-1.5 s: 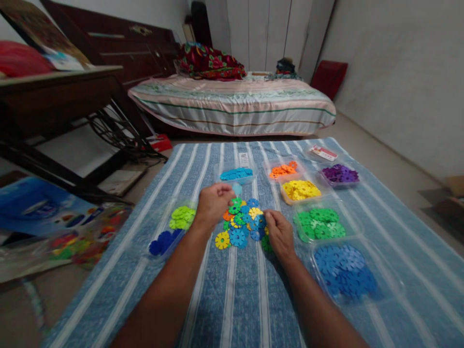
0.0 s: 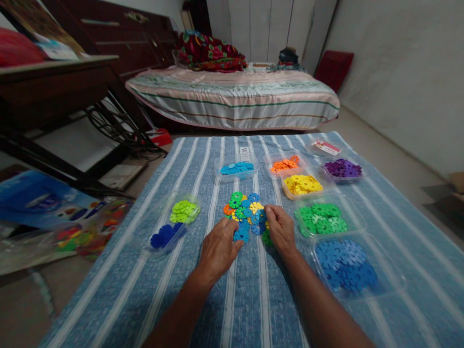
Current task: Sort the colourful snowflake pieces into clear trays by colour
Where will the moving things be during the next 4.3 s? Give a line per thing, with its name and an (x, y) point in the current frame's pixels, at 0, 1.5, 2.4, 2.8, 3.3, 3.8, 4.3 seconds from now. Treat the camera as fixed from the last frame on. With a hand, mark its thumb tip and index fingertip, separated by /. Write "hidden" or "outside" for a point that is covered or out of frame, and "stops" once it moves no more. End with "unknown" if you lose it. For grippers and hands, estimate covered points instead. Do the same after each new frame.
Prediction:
yellow snowflake piece: hidden (227, 234) (265, 205) hidden hidden hidden hidden
left hand: (239, 240)/(239, 233) (228, 225)/(225, 223) (265, 204)/(263, 210) (250, 205)/(249, 208) (239, 231)/(234, 227) (250, 231)/(248, 233) (284, 241)/(289, 247)

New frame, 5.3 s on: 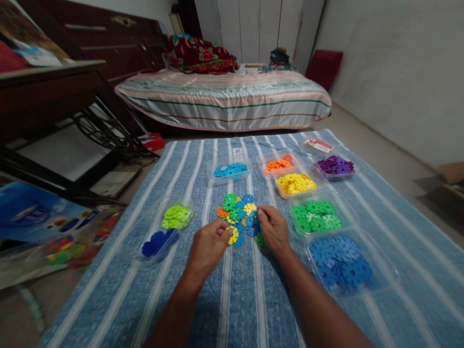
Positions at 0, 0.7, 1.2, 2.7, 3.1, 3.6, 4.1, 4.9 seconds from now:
left hand: (231, 231)/(231, 234) (232, 209)/(233, 211) (237, 242)/(236, 237) (235, 191)/(233, 193) (241, 229)/(233, 231) (241, 234)/(235, 240) (238, 196)/(237, 195) (243, 208)/(238, 210)

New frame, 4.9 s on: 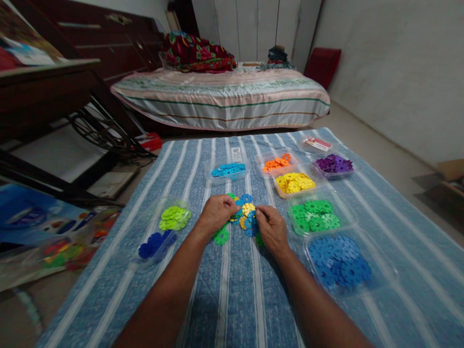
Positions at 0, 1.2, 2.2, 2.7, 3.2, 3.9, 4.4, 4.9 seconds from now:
green snowflake piece: (260, 239) (260, 239) (260, 239) (260, 239) (260, 239) (263, 237) (263, 226) hidden
left hand: (241, 208)/(236, 210) (237, 212)/(235, 214) (222, 226)/(217, 231) (229, 234)/(222, 240) (278, 208)/(282, 209) (261, 242)/(260, 238) (262, 221)/(261, 225) (283, 200)/(285, 204)
right hand: (258, 211)/(253, 211) (259, 212)/(253, 211) (262, 210)/(254, 208) (265, 207)/(258, 205) (269, 206)/(261, 205) (273, 202)/(264, 201) (273, 203)/(263, 202) unknown

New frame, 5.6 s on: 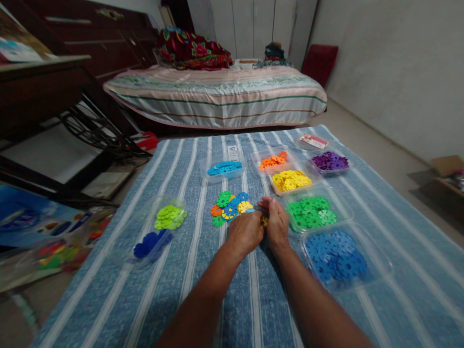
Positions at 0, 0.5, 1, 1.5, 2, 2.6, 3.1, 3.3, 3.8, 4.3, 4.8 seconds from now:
light blue snowflake piece: (250, 216) (250, 216) (250, 216) (251, 214) (245, 213) (221, 169) hidden hidden hidden hidden hidden
left hand: (259, 224)/(261, 223) (257, 225)/(256, 227) (268, 179)/(272, 180) (250, 217)/(245, 213) (247, 216)/(244, 219) (220, 170)/(216, 172) (242, 222)/(241, 220) (240, 221)/(240, 220) (238, 218)/(235, 220) (232, 192)/(230, 192) (247, 233)/(248, 224)

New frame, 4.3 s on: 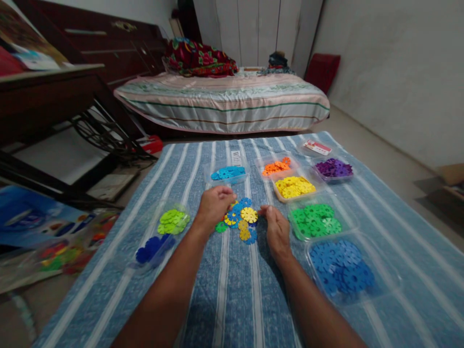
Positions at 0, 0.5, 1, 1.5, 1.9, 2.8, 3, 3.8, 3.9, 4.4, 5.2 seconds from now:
small yellow snowflake piece: (245, 234) (245, 234) (245, 234) (245, 234) (234, 239) (260, 200) hidden hidden hidden hidden hidden
left hand: (236, 198)/(234, 197) (250, 239)/(251, 230) (249, 229)/(246, 232) (298, 242)/(298, 240) (234, 241)/(231, 241) (262, 203)/(261, 208) (266, 186)/(268, 179) (241, 226)/(239, 227) (242, 225)/(238, 229) (248, 193)/(246, 193) (231, 221)/(228, 215)

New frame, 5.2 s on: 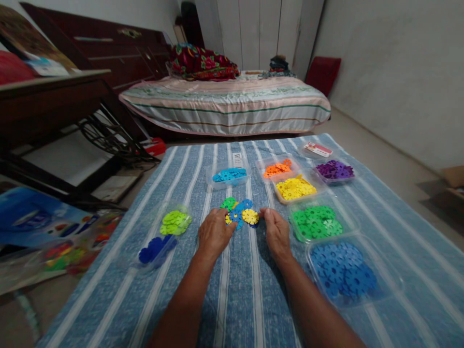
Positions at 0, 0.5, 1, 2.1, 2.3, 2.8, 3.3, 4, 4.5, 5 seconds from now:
blue snowflake piece: (236, 218) (236, 218) (236, 218) (236, 218) (236, 218) (236, 218) (236, 218) (236, 218) (235, 234) (240, 235)
orange snowflake piece: (220, 216) (220, 216) (220, 216) (220, 216) (220, 216) hidden hidden hidden (235, 224) hidden
left hand: (233, 222)/(229, 216) (232, 225)/(228, 220) (222, 220)/(218, 225) (250, 217)/(245, 215) (250, 219)/(246, 216) (246, 214)/(240, 217) (279, 175)/(271, 177) (226, 218)/(225, 211) (235, 223)/(236, 213) (251, 218)/(251, 207)

